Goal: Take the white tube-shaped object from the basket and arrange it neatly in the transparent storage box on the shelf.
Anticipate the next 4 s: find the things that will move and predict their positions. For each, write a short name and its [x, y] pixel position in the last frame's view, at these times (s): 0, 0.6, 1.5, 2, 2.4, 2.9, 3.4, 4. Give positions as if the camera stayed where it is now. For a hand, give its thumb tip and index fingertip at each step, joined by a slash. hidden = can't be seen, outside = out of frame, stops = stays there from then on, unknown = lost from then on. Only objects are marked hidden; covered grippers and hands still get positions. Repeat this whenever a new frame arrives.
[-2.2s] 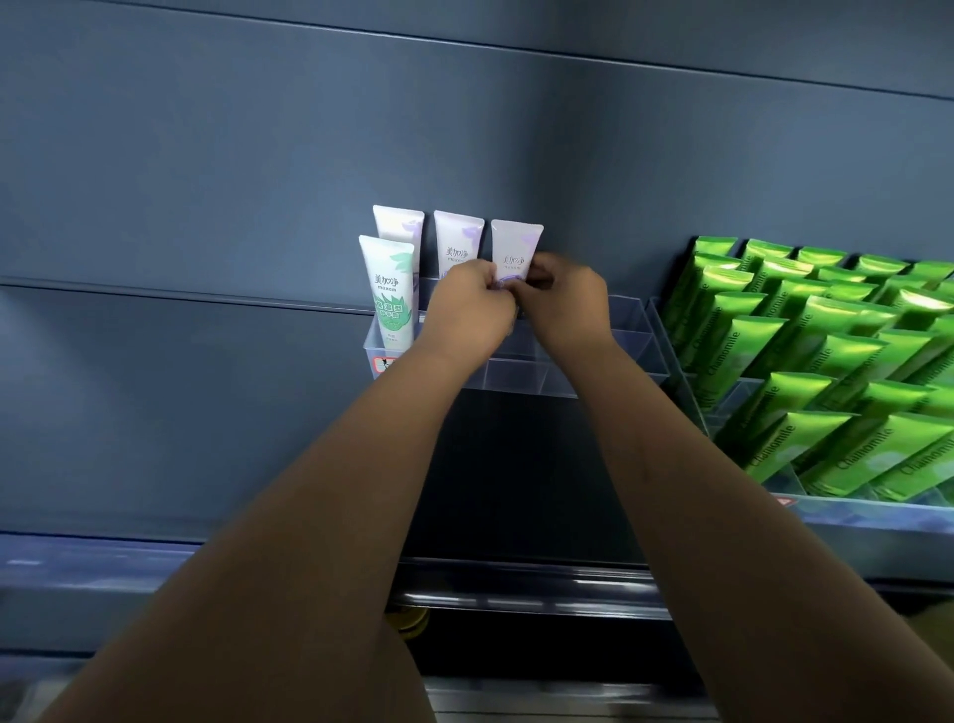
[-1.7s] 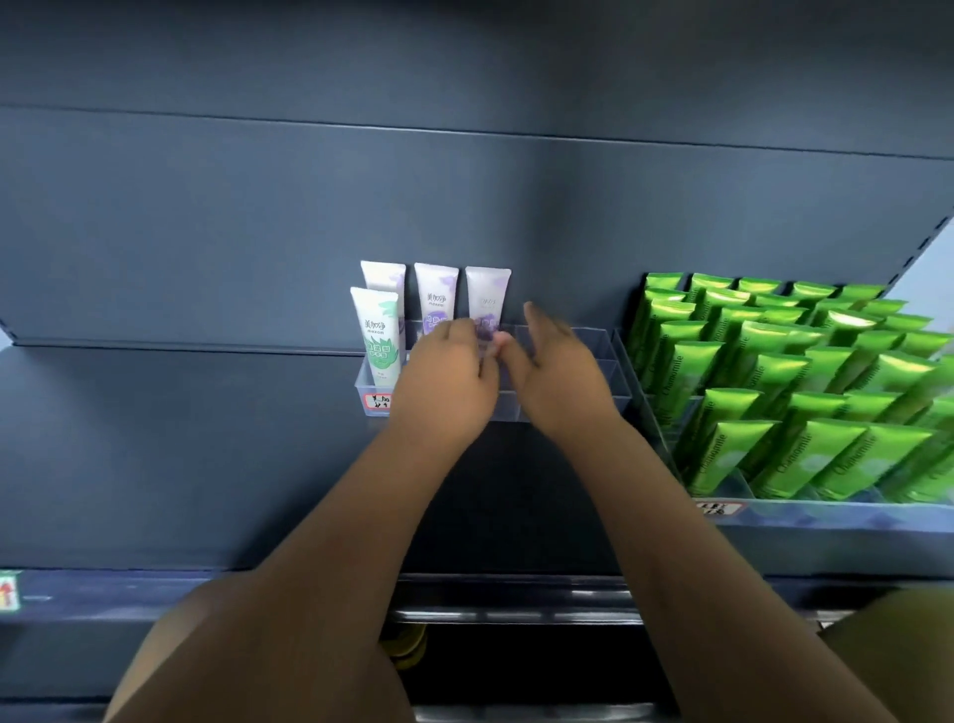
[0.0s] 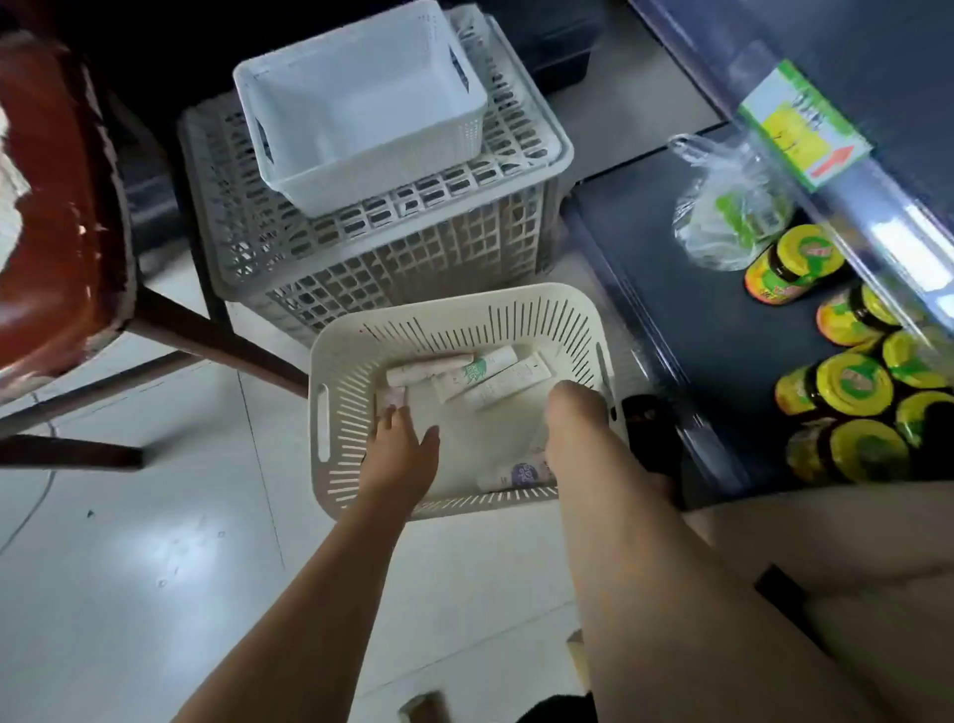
white tube with purple label: [392, 401] [413, 422] [466, 395] [594, 261] outside hidden hidden hidden
white tube with purple label: [519, 474] [500, 484] [503, 387] [683, 241] outside hidden hidden hidden
left hand: [433, 428]/[401, 410] [413, 446]/[393, 430] [496, 406]/[485, 399] [619, 242]/[629, 248] outside unknown
right hand: [533, 417]/[548, 409] [546, 450]/[564, 451] [515, 346]/[514, 355] [691, 212]/[676, 232] outside unknown

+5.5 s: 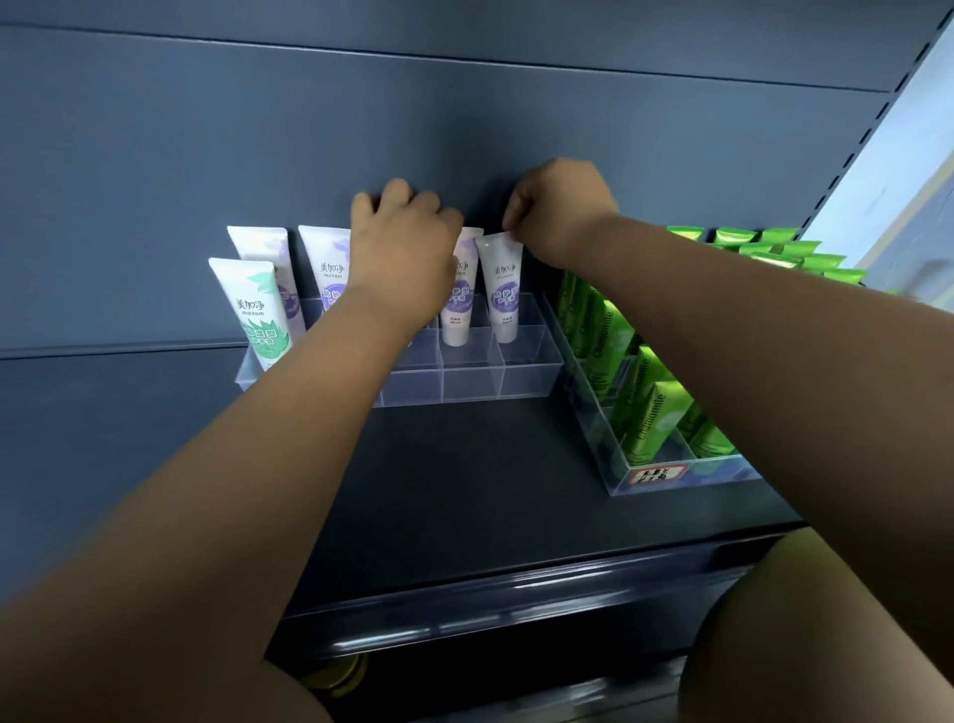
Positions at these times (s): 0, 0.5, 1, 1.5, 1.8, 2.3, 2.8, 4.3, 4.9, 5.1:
left hand: [433, 252]/[432, 230] [443, 249]/[437, 230] [457, 249]/[438, 234] [448, 284]/[385, 241] [378, 380]/[288, 324] unknown
right hand: [527, 217]/[508, 227] [547, 226]/[529, 227] [544, 232]/[525, 232] [520, 273]/[535, 237] [400, 356]/[412, 286] unknown

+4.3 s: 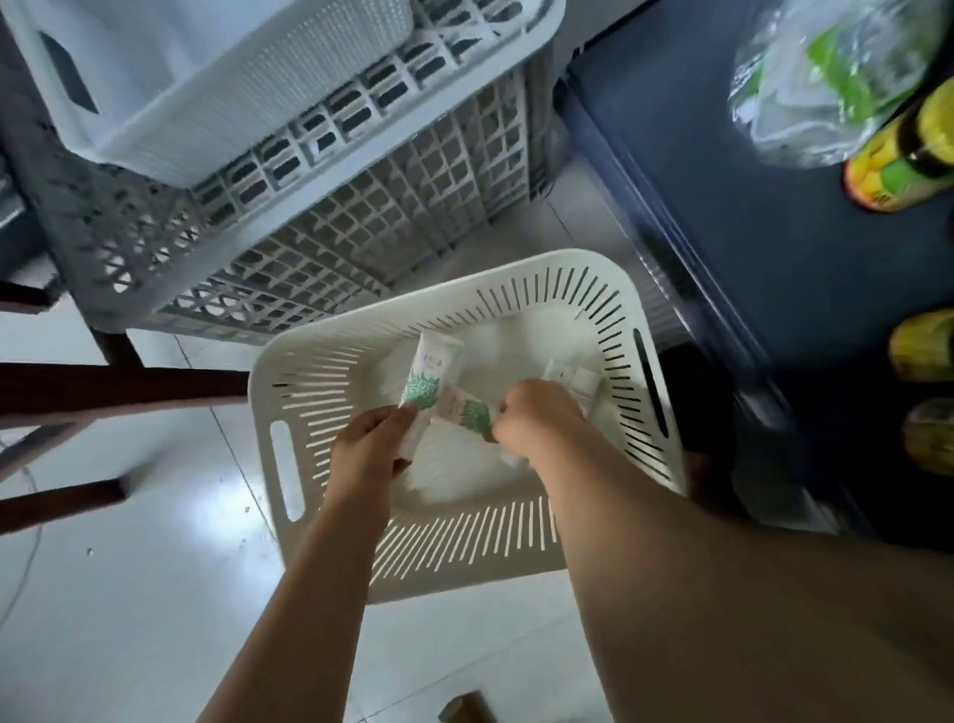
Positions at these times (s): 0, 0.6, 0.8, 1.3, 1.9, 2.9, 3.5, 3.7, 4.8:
white tube with green label: [474, 414] [862, 249] hidden hidden hidden hidden hidden hidden hidden
left hand: [414, 403]/[413, 413] [500, 383]/[529, 369] unknown
right hand: [495, 429]/[510, 420] [655, 397]/[680, 363] unknown

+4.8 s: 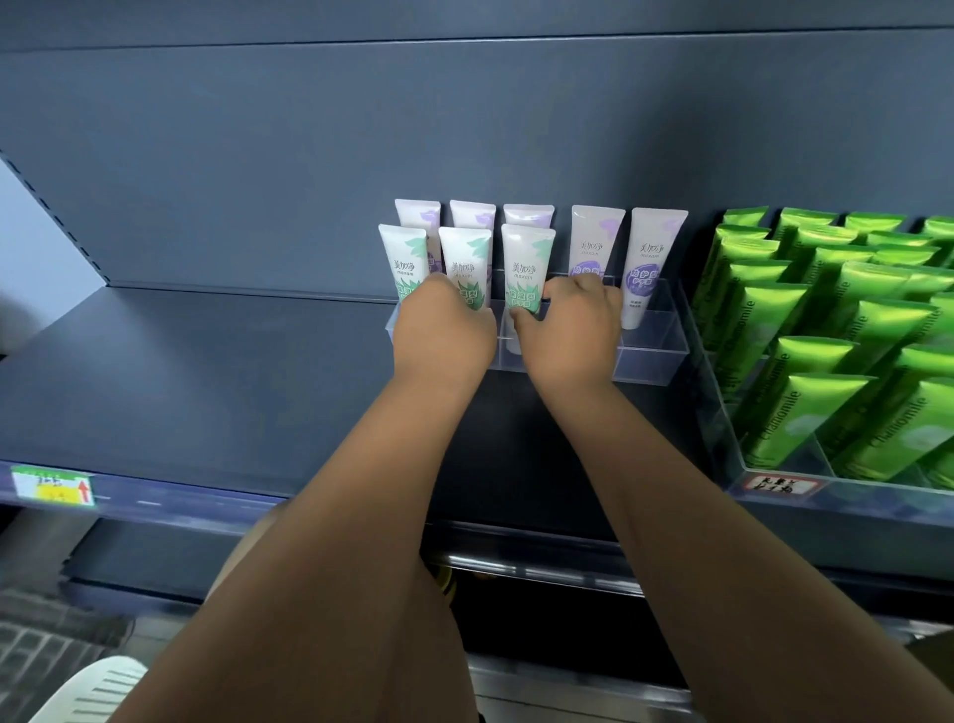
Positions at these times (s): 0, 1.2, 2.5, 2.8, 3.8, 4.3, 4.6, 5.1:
white tube with green label: [523, 283] [523, 311] stops
white tube with green label: hidden hidden outside outside outside outside outside [371, 285]
white tube with green label: hidden hidden outside outside outside outside outside [459, 302]
left hand: [474, 312]/[463, 314] [148, 497]/[90, 445] outside outside outside outside outside [378, 333]/[405, 312]
right hand: [515, 305]/[547, 300] [124, 461]/[174, 347] outside outside outside outside [31, 389]/[8, 388] [452, 229]/[460, 229]

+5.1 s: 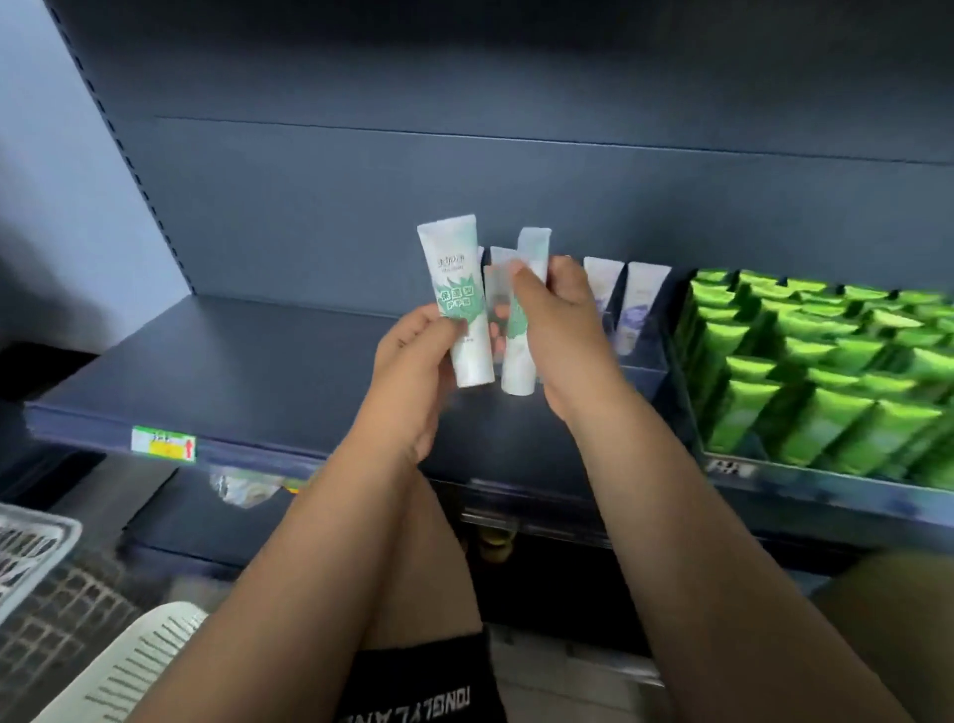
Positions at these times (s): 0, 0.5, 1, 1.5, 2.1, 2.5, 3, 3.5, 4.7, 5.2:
white tube with green label: [459, 300] [579, 265] [614, 304] [612, 320] [595, 325] stops
white tube with green label: [525, 310] [650, 282] [667, 280] [649, 319] [643, 328] [645, 328] [622, 334] stops
left hand: [461, 331]/[475, 320] [583, 288]/[578, 253] [611, 257]/[623, 252] [617, 276]/[630, 271] [597, 281]/[614, 275] [591, 287]/[609, 276] [457, 259]/[458, 248] [454, 292]/[464, 258] [459, 265]/[469, 246] [554, 283]/[558, 262]
right hand: [515, 268]/[517, 269] [641, 247]/[654, 234] [670, 254]/[674, 239] [653, 288]/[653, 270] [659, 294]/[656, 287] [670, 295]/[652, 289] [603, 266]/[602, 259] [514, 271]/[502, 254] [558, 241]/[540, 244] [607, 288]/[601, 276]

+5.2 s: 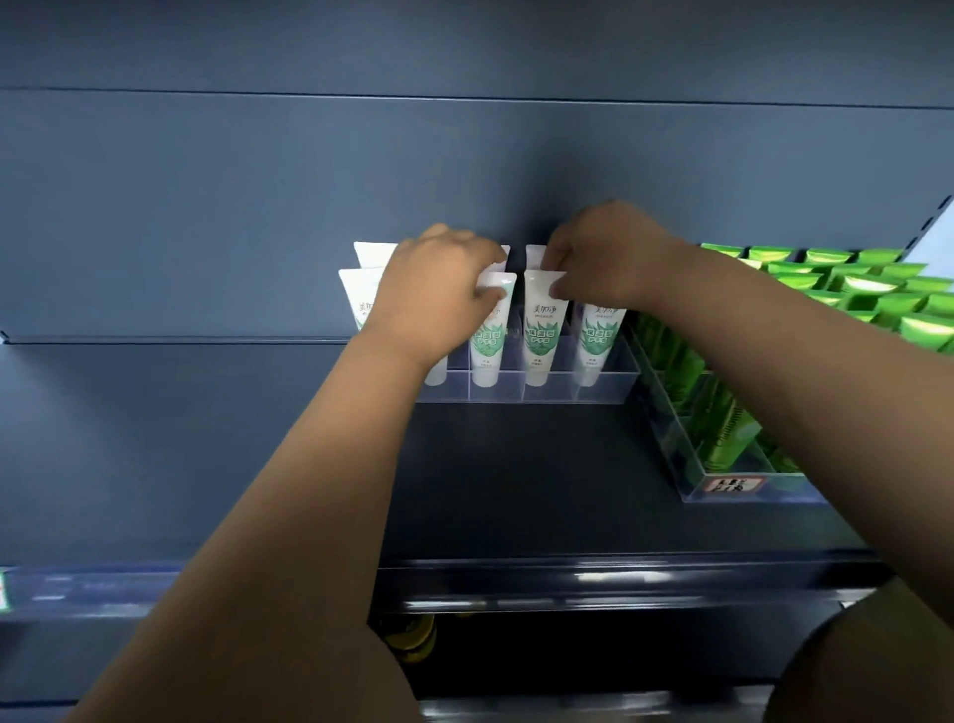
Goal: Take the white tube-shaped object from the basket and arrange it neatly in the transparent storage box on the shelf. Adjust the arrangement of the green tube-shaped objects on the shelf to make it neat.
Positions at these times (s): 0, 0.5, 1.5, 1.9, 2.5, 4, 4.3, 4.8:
white tube with green label: [490, 329] [490, 326] [493, 329] [491, 353] [491, 349] hidden [490, 313] [490, 313]
white tube with green label: [596, 337] [596, 337] [601, 328] [601, 328] [606, 329] [615, 314] stops
left hand: [494, 284]/[496, 255] [480, 284]/[491, 259] [497, 280]/[501, 257] [520, 284]/[525, 265] [520, 282]/[522, 260] [531, 238]/[492, 217] [668, 329]/[620, 300] [781, 404]/[747, 372]
right hand: [559, 283]/[549, 268] [577, 281]/[561, 274] [629, 295]/[618, 288] [614, 291]/[602, 280] [603, 292]/[600, 286] [577, 262]/[594, 226] [734, 309]/[737, 268] [849, 357]/[828, 340]

